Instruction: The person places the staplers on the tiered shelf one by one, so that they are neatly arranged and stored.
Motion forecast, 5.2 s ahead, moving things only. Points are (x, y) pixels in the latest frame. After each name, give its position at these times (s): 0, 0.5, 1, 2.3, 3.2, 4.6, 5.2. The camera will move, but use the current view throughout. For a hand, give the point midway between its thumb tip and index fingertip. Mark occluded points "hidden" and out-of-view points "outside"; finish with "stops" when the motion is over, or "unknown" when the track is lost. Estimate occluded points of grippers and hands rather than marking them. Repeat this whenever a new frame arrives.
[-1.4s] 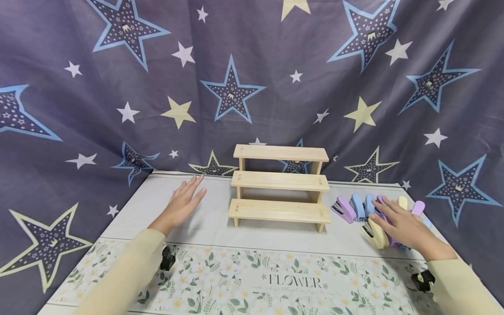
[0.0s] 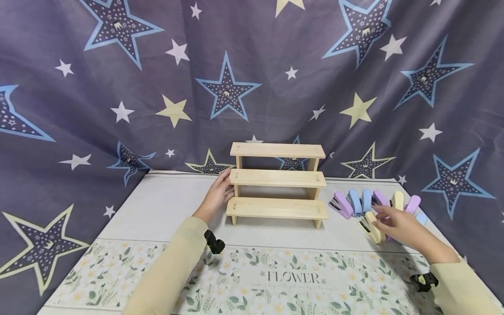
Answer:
pale yellow stapler: (373, 227) (372, 227) (372, 228) (342, 188) (276, 155) (254, 138) (254, 138)
right hand: (365, 216) (366, 228) (366, 238) (336, 197) (271, 163) (249, 147) (248, 147)

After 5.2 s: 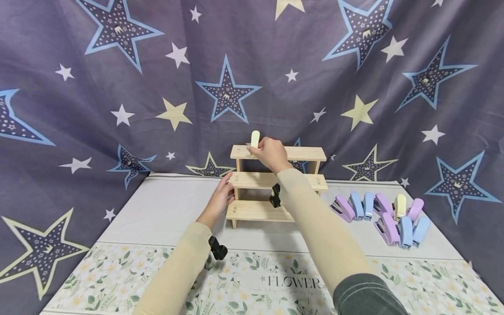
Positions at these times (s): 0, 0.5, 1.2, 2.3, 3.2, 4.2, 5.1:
purple stapler: (343, 208) (343, 208) (343, 208) (343, 208) (343, 209) (343, 212) (346, 193)
right hand: (248, 150) (249, 146) (276, 150) (332, 186) (341, 207) (339, 219) (341, 201)

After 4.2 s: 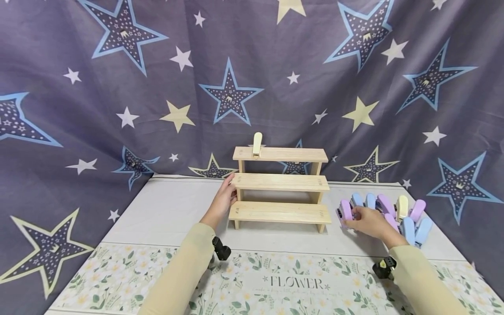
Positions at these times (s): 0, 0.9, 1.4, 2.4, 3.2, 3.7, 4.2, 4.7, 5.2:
purple stapler: (345, 213) (348, 194) (342, 177) (297, 157) (282, 140) stops
right hand: (341, 220) (342, 201) (336, 187) (292, 166) (277, 150) (276, 151) (275, 151) (275, 151) (277, 147)

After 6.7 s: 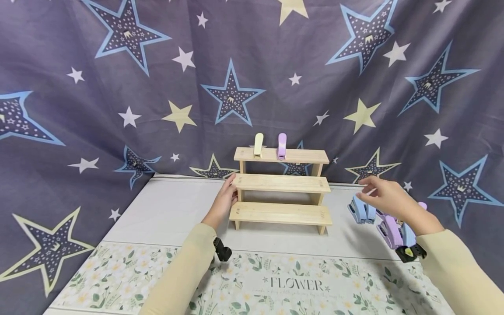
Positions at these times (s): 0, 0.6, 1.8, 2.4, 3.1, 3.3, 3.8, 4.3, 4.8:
purple stapler: (391, 232) (391, 232) (386, 233) (382, 236) (377, 233) (377, 227) (367, 203) (347, 185) (328, 168)
right hand: (351, 190) (384, 214) (383, 230) (378, 238) (375, 236) (373, 233) (360, 211) (341, 193) (321, 175)

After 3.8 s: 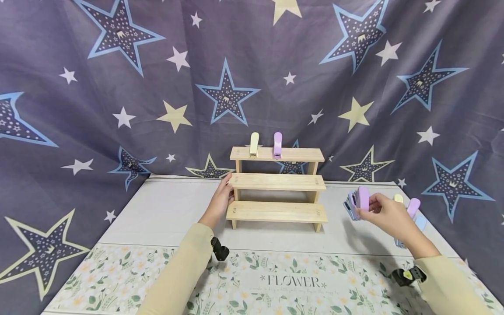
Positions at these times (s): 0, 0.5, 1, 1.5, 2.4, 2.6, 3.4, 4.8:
purple stapler: (361, 200) (342, 183) (323, 166) (310, 144) (304, 142) stops
right hand: (355, 208) (336, 191) (316, 173) (303, 151) (299, 149) (298, 150) (297, 150) (332, 161)

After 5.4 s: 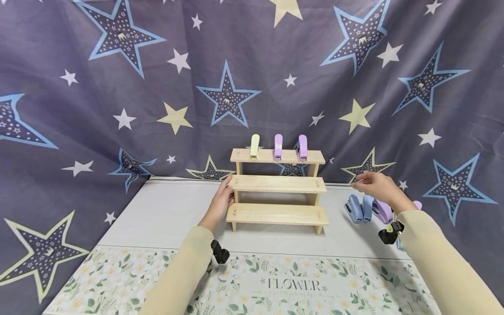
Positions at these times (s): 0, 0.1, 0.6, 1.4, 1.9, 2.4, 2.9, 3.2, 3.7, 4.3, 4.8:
light blue stapler: (354, 208) (354, 208) (354, 208) (350, 209) (350, 210) (349, 208) (351, 194) (349, 185) (327, 179) (286, 179) (260, 177)
right hand: (347, 182) (348, 185) (350, 200) (346, 211) (345, 213) (344, 210) (345, 196) (344, 187) (323, 183) (282, 184) (255, 182)

